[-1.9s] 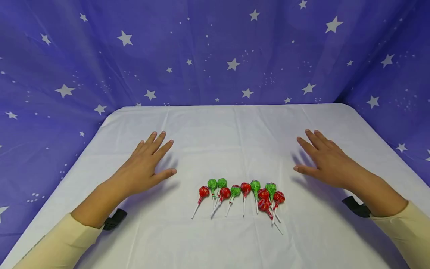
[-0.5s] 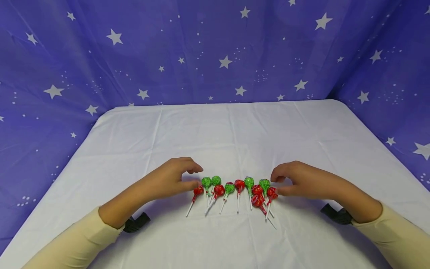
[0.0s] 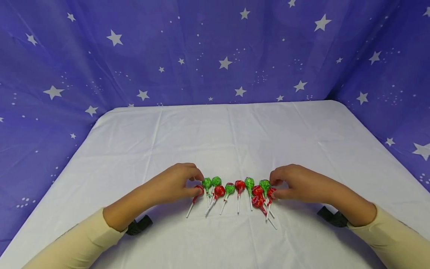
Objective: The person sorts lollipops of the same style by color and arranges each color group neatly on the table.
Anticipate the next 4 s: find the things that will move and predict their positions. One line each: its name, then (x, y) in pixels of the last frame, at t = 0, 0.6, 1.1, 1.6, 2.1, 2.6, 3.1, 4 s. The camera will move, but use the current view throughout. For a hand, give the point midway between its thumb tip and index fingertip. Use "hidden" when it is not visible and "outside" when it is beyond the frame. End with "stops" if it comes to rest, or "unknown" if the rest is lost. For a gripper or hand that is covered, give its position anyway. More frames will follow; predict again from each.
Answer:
red lollipop: (198, 192) (198, 192) (198, 190) (196, 173) (198, 148) (197, 126) (197, 117) (198, 117)
left hand: (201, 189) (199, 194) (198, 191) (196, 173) (197, 148) (197, 125) (198, 115) (196, 112)

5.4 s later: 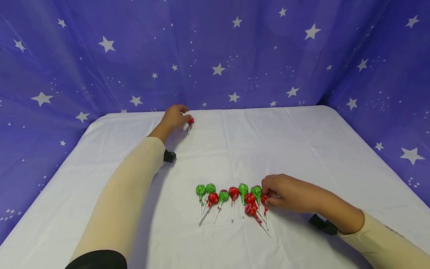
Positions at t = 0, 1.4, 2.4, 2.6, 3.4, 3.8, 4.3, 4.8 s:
red lollipop: (265, 201) (264, 201) (266, 201) (265, 199) (254, 174) (241, 164) (225, 149) (213, 132)
left hand: (188, 113) (201, 178) (199, 194) stops
right hand: (265, 202) (265, 202) (267, 200) (266, 198) (254, 173) (240, 161) (223, 147) (212, 129)

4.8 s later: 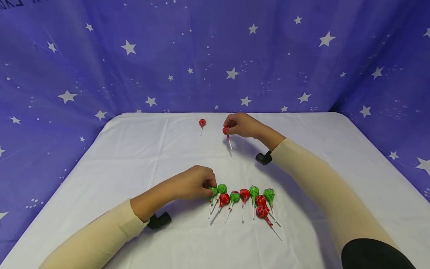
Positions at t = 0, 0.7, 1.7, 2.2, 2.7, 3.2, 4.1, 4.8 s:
red lollipop: (226, 133) (212, 123) stops
right hand: (224, 131) (210, 120) (210, 122) (213, 119) (223, 124) (237, 146) (264, 189) (268, 199)

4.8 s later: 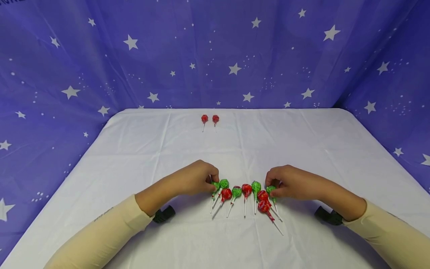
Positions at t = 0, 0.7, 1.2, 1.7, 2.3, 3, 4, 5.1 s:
green lollipop: (216, 188) (209, 173) (205, 145) (202, 134) stops
green lollipop: (271, 192) (271, 192) (272, 192) (271, 191) (272, 191) (272, 192) (271, 192) (261, 165)
left hand: (215, 190) (209, 173) (205, 143) (202, 132) (202, 133) (203, 129) (224, 184) (221, 187)
right hand: (270, 195) (270, 194) (270, 194) (270, 193) (270, 194) (270, 194) (270, 194) (260, 167)

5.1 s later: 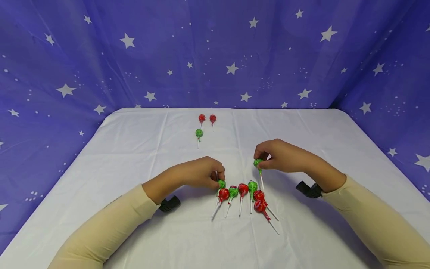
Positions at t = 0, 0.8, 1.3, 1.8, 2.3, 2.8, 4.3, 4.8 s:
green lollipop: (258, 165) (222, 137) (214, 135) stops
right hand: (257, 167) (220, 137) (212, 132) (210, 132) (210, 132) (211, 132) (231, 150) (248, 179)

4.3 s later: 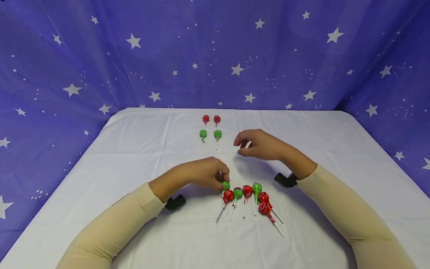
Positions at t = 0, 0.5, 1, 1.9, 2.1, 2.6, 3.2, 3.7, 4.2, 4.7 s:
green lollipop: (226, 187) (226, 186) (226, 186) (226, 186) (226, 185) (224, 165) (232, 133) stops
left hand: (222, 188) (222, 188) (222, 188) (222, 188) (222, 187) (222, 165) (230, 132) stops
right hand: (236, 151) (253, 181) (260, 199) (265, 202) stops

